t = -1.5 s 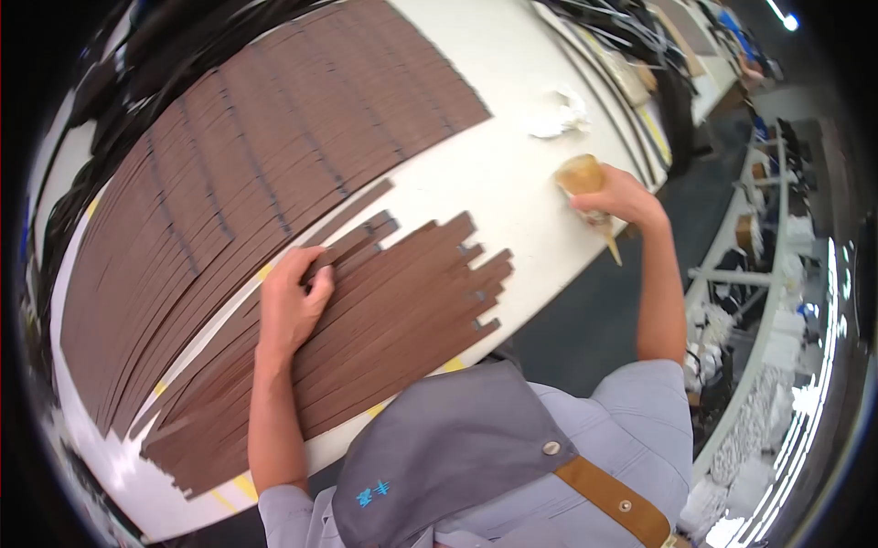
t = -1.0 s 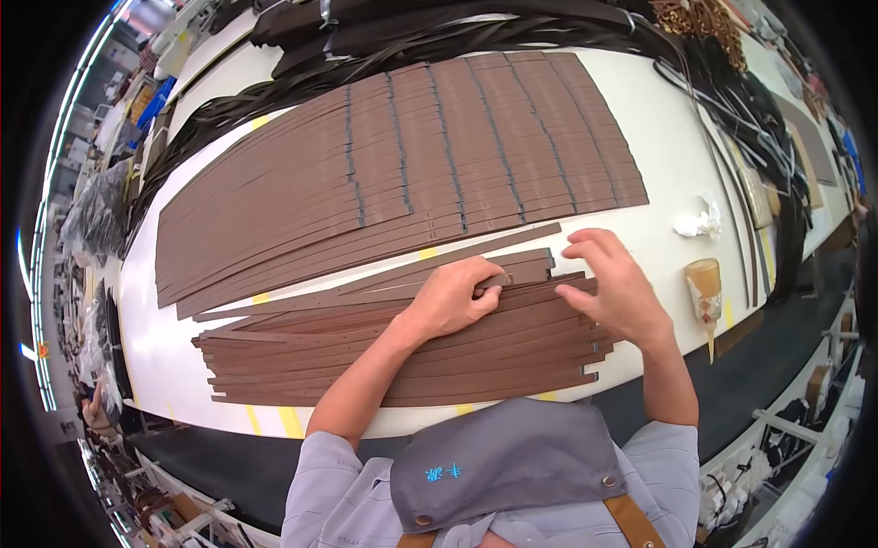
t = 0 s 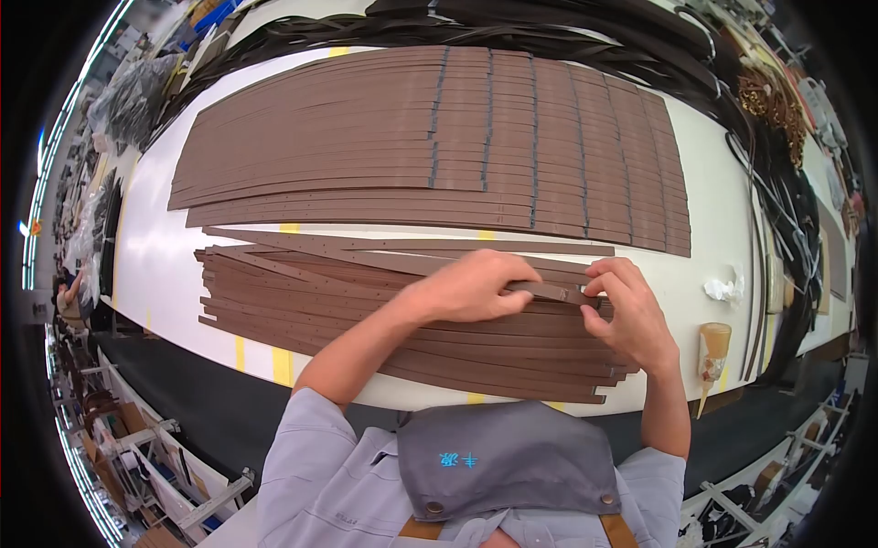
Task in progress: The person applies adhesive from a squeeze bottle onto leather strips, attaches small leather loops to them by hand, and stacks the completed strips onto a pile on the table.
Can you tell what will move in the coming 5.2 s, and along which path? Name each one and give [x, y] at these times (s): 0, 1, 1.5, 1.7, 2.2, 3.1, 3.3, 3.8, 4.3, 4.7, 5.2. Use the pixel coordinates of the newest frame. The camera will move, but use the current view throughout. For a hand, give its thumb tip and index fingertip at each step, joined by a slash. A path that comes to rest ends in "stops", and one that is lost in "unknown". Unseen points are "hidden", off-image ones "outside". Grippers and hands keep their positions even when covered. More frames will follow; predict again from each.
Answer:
brown leather strip: [398, 263] [342, 200] [343, 201] [349, 198] [334, 188] stops
brown leather strip: hidden hidden hidden hidden [408, 261] [408, 261] [408, 261] [417, 277] [384, 276] [391, 276] [412, 266]
left hand: [524, 296]/[530, 280] [265, 203]/[261, 186] [269, 202]/[261, 190] [268, 200]/[260, 188] [369, 246]/[369, 228] [368, 256]/[373, 249] [370, 257]/[374, 254] [335, 268]/[337, 266] [347, 287]/[339, 282] [348, 283]/[347, 271] [511, 302]/[511, 289]
right hand: [590, 308]/[596, 295] [475, 198]/[474, 191] [472, 197]/[474, 193] [488, 189]/[492, 184] [598, 261]/[600, 252] [583, 278]/[583, 266] [574, 286]/[576, 269] [568, 300]/[572, 289] [519, 324]/[522, 305] [538, 329]/[534, 323] [716, 320]/[741, 309]

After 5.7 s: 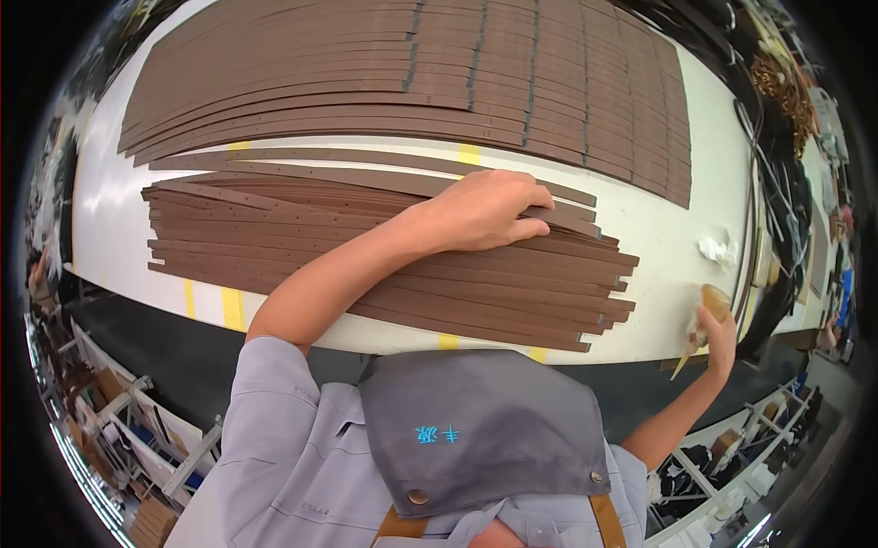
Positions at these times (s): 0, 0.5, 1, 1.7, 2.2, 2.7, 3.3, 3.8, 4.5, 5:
glue squeeze bottle: [707, 318] [700, 214] [675, 194] [654, 192] [654, 192] [653, 193] [691, 220] [690, 212] [685, 201] [654, 191]
brown leather strip: [391, 181] [378, 184] [377, 186] [375, 187] [375, 186] [375, 187] [372, 186] [347, 178] [360, 181] [361, 182]
left hand: [539, 231]/[538, 211] [522, 216]/[522, 199] [518, 212]/[521, 195] [516, 212]/[521, 197] [516, 211]/[520, 198] [516, 211]/[520, 198] [520, 207]/[523, 192] [518, 180]/[500, 206] [522, 204]/[525, 192] [512, 206]/[516, 192]
right hand: [703, 307]/[707, 300] [729, 238]/[722, 200] [707, 217]/[693, 177] [683, 209]/[669, 171] [685, 212]/[668, 172] [680, 211]/[665, 170] [727, 247]/[699, 188] [727, 239]/[703, 191] [717, 233]/[699, 181] [681, 214]/[669, 173]

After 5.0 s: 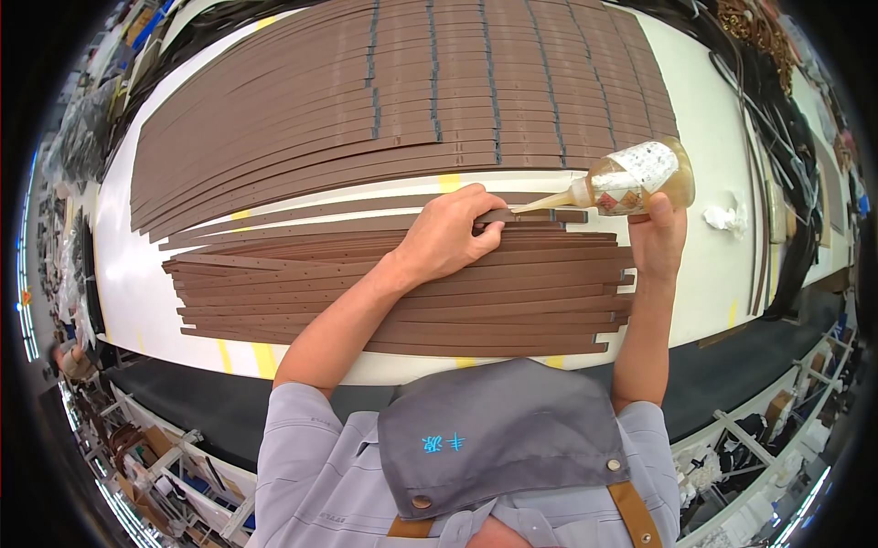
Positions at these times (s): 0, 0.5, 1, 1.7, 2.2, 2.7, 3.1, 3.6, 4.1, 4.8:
glue squeeze bottle: [632, 178] [625, 178] [660, 189] [669, 193] [675, 194] [672, 196] [667, 194] [674, 199] [730, 267] [722, 278]
brown leather strip: [364, 225] [365, 224] [364, 224] [365, 223] [364, 222] [363, 222] [365, 222] [359, 222] [363, 224] [347, 236]
left hand: [496, 226]/[499, 211] [496, 227]/[499, 210] [494, 224]/[501, 208] [497, 225]/[509, 209] [497, 225]/[504, 210] [499, 225]/[506, 208] [497, 227]/[504, 210] [497, 224]/[504, 207] [498, 222]/[506, 206] [520, 262]/[530, 240]
right hand: [662, 197]/[648, 154] [651, 195]/[638, 154] [689, 209]/[667, 164] [699, 213]/[679, 171] [706, 213]/[686, 171] [700, 214]/[680, 173] [695, 213]/[674, 172] [707, 211]/[682, 176] [725, 258]/[730, 254] [576, 272]/[582, 249]

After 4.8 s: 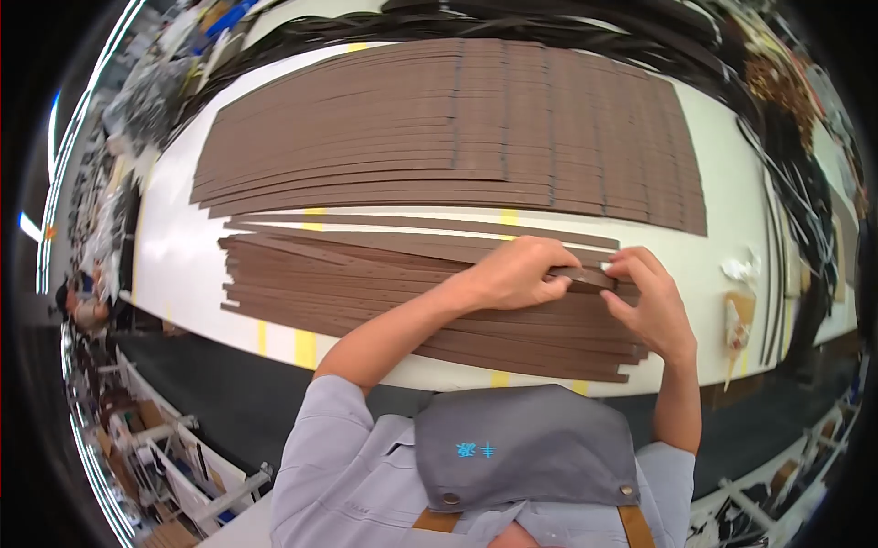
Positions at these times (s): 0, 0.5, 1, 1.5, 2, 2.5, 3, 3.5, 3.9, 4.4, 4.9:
glue squeeze bottle: [738, 323] [738, 323] [738, 323] [738, 323] [738, 323] [738, 323] [738, 323] [735, 320] [739, 315] [706, 214] [676, 213]
brown leather strip: [418, 244] [403, 242] [329, 195] [335, 189] [337, 187] [363, 190] stops
brown leather strip: [418, 222] [418, 222] [418, 222] [418, 222] [418, 222] [432, 224] [433, 217] [427, 237] [428, 241] [424, 249] [422, 249]
left hand: [564, 282]/[573, 267] [496, 267]/[509, 251] [254, 208]/[255, 195] [276, 202]/[272, 192] [280, 197]/[273, 189] [408, 236]/[409, 225] [572, 251]/[581, 229] [574, 255]/[574, 240] [567, 255]/[571, 238] [561, 252]/[563, 238] [560, 252]/[562, 240]
right hand: [609, 296]/[616, 276] [593, 282]/[599, 268] [489, 198]/[493, 187] [491, 191]/[495, 179] [492, 187]/[498, 177] [616, 250]/[621, 242] [619, 257]/[624, 254] [735, 325]/[750, 316] [731, 326]/[734, 321] [730, 230]/[717, 191] [695, 225]/[684, 195]

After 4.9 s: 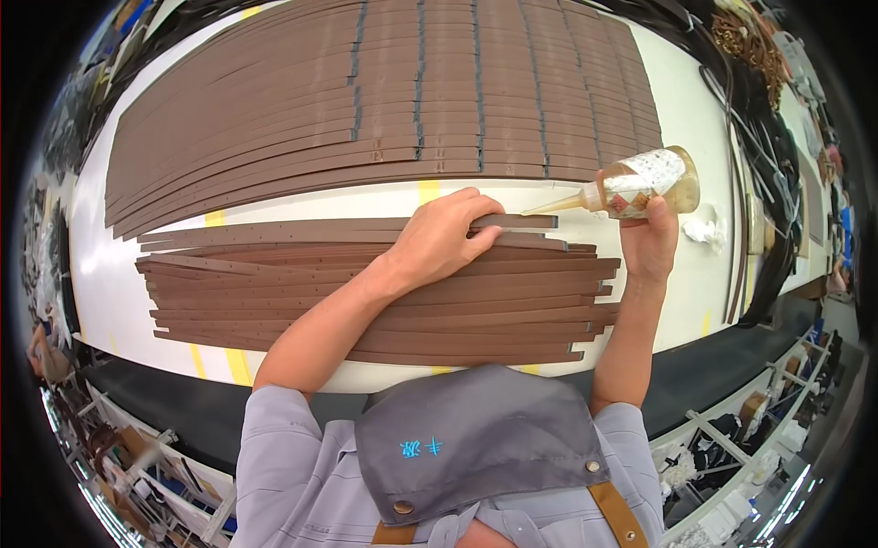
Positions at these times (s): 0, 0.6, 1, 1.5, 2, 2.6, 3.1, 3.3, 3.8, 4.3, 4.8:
glue squeeze bottle: [641, 184] [667, 184] [670, 187] [661, 184] [664, 185] [664, 186] [658, 187] [649, 187] [631, 185] stops
brown leather strip: [340, 227] [330, 228] [326, 231] [320, 231] [322, 232] [323, 232] [338, 236] [336, 228] stops
left hand: [494, 231]/[496, 214] [496, 215]/[495, 216] [494, 210]/[495, 222] [489, 206]/[494, 223] [491, 205]/[500, 222] [497, 208]/[502, 229] [499, 212]/[501, 214] [497, 224]/[496, 211] [495, 225]/[494, 208] stops
right hand: [665, 200]/[648, 158] [698, 203]/[664, 161] [704, 201]/[672, 158] [694, 199]/[662, 157] [695, 202]/[665, 158] [695, 203]/[665, 158] [682, 206]/[655, 159] [676, 206]/[652, 160] [651, 202]/[633, 160] [648, 201]/[634, 159] [640, 201]/[628, 160]

